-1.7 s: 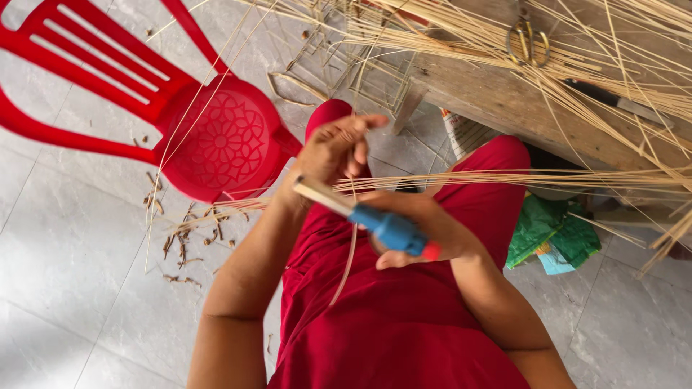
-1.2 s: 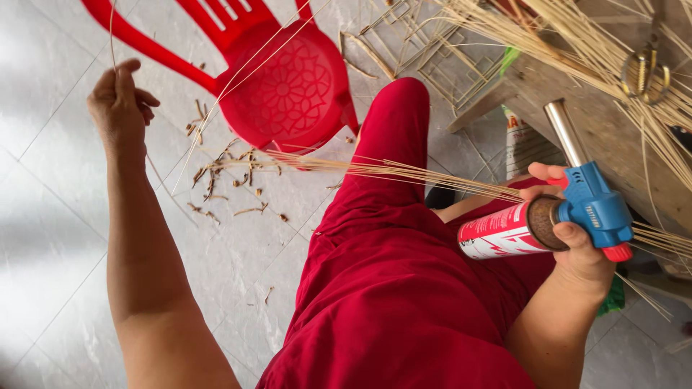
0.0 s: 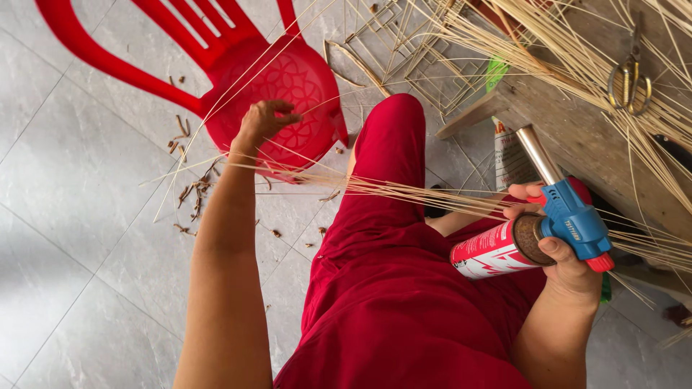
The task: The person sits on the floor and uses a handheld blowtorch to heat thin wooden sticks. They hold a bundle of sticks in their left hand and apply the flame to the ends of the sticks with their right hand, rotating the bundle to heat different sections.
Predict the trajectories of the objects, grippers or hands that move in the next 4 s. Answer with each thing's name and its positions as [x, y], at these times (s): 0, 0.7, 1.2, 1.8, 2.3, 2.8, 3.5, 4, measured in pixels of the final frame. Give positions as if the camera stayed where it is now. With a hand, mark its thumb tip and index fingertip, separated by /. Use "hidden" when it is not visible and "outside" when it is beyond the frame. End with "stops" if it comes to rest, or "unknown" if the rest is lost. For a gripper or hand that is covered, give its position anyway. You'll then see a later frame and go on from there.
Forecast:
blue blowtorch on red gas canister: [532, 237] [527, 229] [550, 222] outside [629, 259] [622, 259] [643, 235] [553, 231]
long thin wooden stick: [297, 115] [177, 44] [237, 64] outside stops
long thin wooden stick: hidden hidden hidden hidden [484, 180] [498, 126] [378, 144] [468, 191]
left hand: [299, 118]/[290, 108] [173, 57]/[179, 55] [233, 62]/[227, 54] [451, 131]/[457, 126] [498, 174]/[491, 170] [481, 129]/[494, 118] [207, 149]/[219, 131] [432, 209]/[443, 170]
right hand: [547, 244]/[535, 193] [539, 233]/[530, 184] [567, 230]/[560, 175] outside [618, 261]/[638, 218] [626, 271]/[627, 206] [670, 244]/[661, 177] [551, 238]/[537, 177]

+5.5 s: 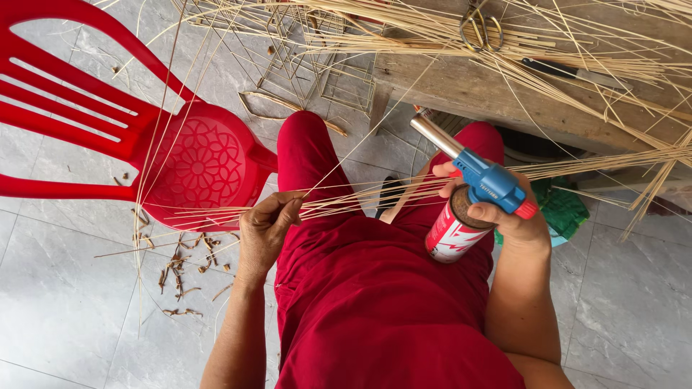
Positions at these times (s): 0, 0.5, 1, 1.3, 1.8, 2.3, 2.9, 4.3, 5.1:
blue blowtorch on red gas canister: [471, 205] [519, 169] [534, 149] [518, 161] [482, 192] [485, 190] [520, 157] [431, 213] [409, 193]
long thin wooden stick: [305, 194] [307, 201] [306, 202] [305, 201] [305, 202] [304, 202] [303, 204] [318, 176] [362, 168]
left hand: [299, 203]/[302, 194] [296, 211]/[301, 202] [297, 213]/[300, 205] [297, 211]/[300, 204] [295, 210]/[300, 204] [294, 209]/[299, 204] [294, 213]/[299, 206] [310, 184]/[315, 175] [353, 176]/[361, 167]
right hand: [472, 214]/[457, 169] [528, 164]/[518, 127] [547, 138]/[537, 105] [525, 152]/[517, 114] [484, 194]/[469, 151] [491, 193]/[470, 148] [527, 149]/[519, 109] [433, 222]/[413, 178] [413, 200]/[393, 154]

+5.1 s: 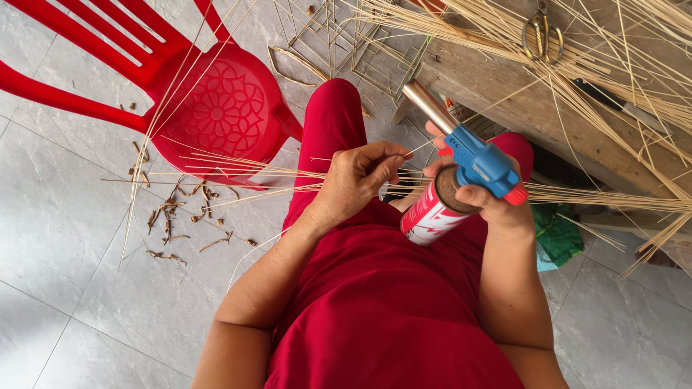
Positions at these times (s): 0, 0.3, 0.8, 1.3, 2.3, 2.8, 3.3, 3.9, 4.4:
blue blowtorch on red gas canister: [457, 188] [491, 163] [466, 211] [493, 187] [483, 164] [499, 183] [500, 191] [486, 202] [483, 194]
long thin wooden stick: [409, 153] [375, 158] [359, 141] [362, 142] [395, 155] [363, 144] [369, 140] [368, 140] [396, 145]
left hand: [398, 159]/[406, 152] [368, 163]/[377, 154] [352, 147]/[356, 141] [353, 150]/[357, 144] [387, 164]/[394, 154] [355, 150]/[357, 145] [362, 147]/[362, 143] [361, 146]/[363, 142] [389, 150]/[393, 144]
right hand: [462, 195]/[449, 145] [497, 161]/[482, 111] [464, 216]/[449, 172] [496, 188]/[486, 141] [489, 160]/[478, 108] [505, 183]/[495, 131] [502, 186]/[495, 142] [487, 205]/[475, 160] [493, 196]/[481, 141]

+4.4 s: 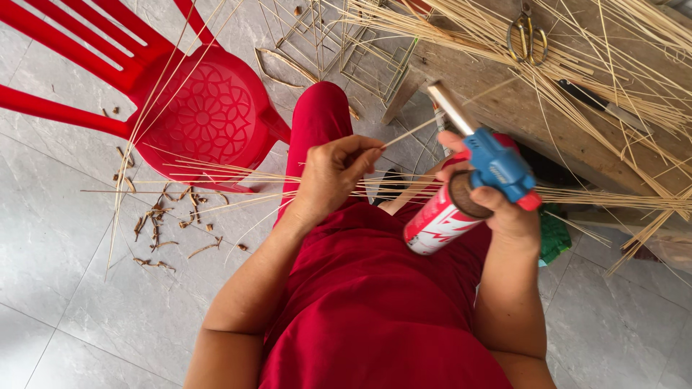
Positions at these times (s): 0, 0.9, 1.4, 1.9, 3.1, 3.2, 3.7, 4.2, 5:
blue blowtorch on red gas canister: [470, 193] [477, 160] [486, 196] [508, 175] [522, 160] [541, 154] [475, 200] [490, 181] [486, 182]
long thin wooden stick: [384, 146] [386, 155] [366, 130] [369, 135] [384, 164] [366, 164] [356, 139] [360, 142] [362, 143]
left hand: [377, 152]/[381, 146] [379, 168]/[383, 152] [361, 140]/[363, 133] [363, 145]/[367, 138] [374, 175]/[382, 162] [359, 170]/[366, 162] [353, 144]/[353, 141] [356, 146]/[357, 141] [357, 147]/[358, 142]
right hand: [480, 196]/[467, 141] [485, 156]/[471, 105] [487, 197]/[479, 150] [515, 161]/[510, 126] [534, 156]/[532, 103] [555, 149]/[554, 95] [475, 203]/[462, 163] [494, 168]/[489, 131] [491, 174]/[480, 134]

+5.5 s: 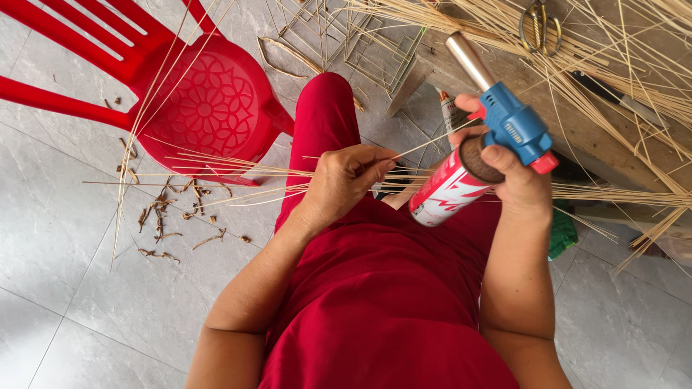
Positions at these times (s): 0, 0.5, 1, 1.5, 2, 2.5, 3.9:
blue blowtorch on red gas canister: [482, 158] [485, 181] [471, 165] [471, 167] [444, 167] [476, 145] [433, 173]
long thin wooden stick: [395, 158] [345, 128] [348, 132] [349, 133] [373, 140] [343, 136] [373, 133]
left hand: [388, 167]/[392, 156] [339, 135]/[339, 132] [345, 139]/[344, 135] [345, 141]/[345, 137] [368, 148]/[369, 141] [337, 144]/[339, 139] [366, 143]/[370, 134]
right hand: [490, 153]/[484, 100] [493, 187]/[474, 130] [474, 157]/[467, 116] [475, 160]/[464, 119] [454, 163]/[437, 108] [487, 140]/[477, 85] [435, 177]/[419, 126]

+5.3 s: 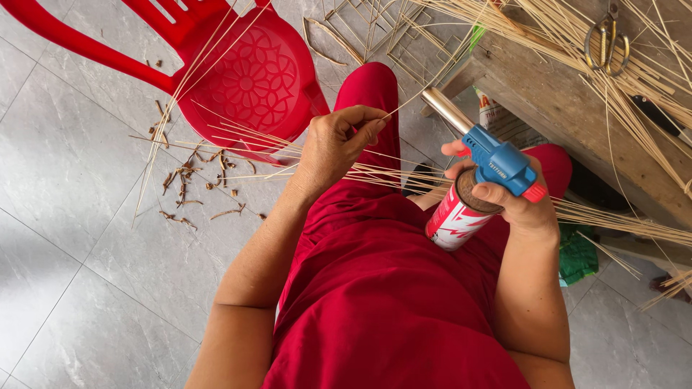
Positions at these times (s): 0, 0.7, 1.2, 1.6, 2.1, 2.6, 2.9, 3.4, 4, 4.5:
blue blowtorch on red gas canister: [478, 189] [502, 144] [484, 195] [506, 175] [512, 167] [478, 148] [490, 142] [478, 186] [473, 186] [461, 190]
long thin wooden stick: [387, 116] [406, 140] [396, 124] [396, 125] [395, 128] [408, 135] [375, 134] [371, 128] stops
left hand: [382, 122]/[385, 113] [398, 147]/[404, 137] [389, 129]/[396, 121] [388, 132]/[393, 125] [388, 134]/[393, 127] [400, 144]/[408, 131] [367, 140]/[374, 134] [368, 133]/[374, 125] stops
right hand: [481, 189]/[468, 142] [511, 137]/[504, 83] [486, 200]/[475, 149] [512, 173]/[502, 125] [522, 164]/[508, 118] [483, 146]/[472, 96] [497, 139]/[487, 84] [477, 186]/[467, 144] [468, 190]/[456, 145] [456, 196]/[441, 150]

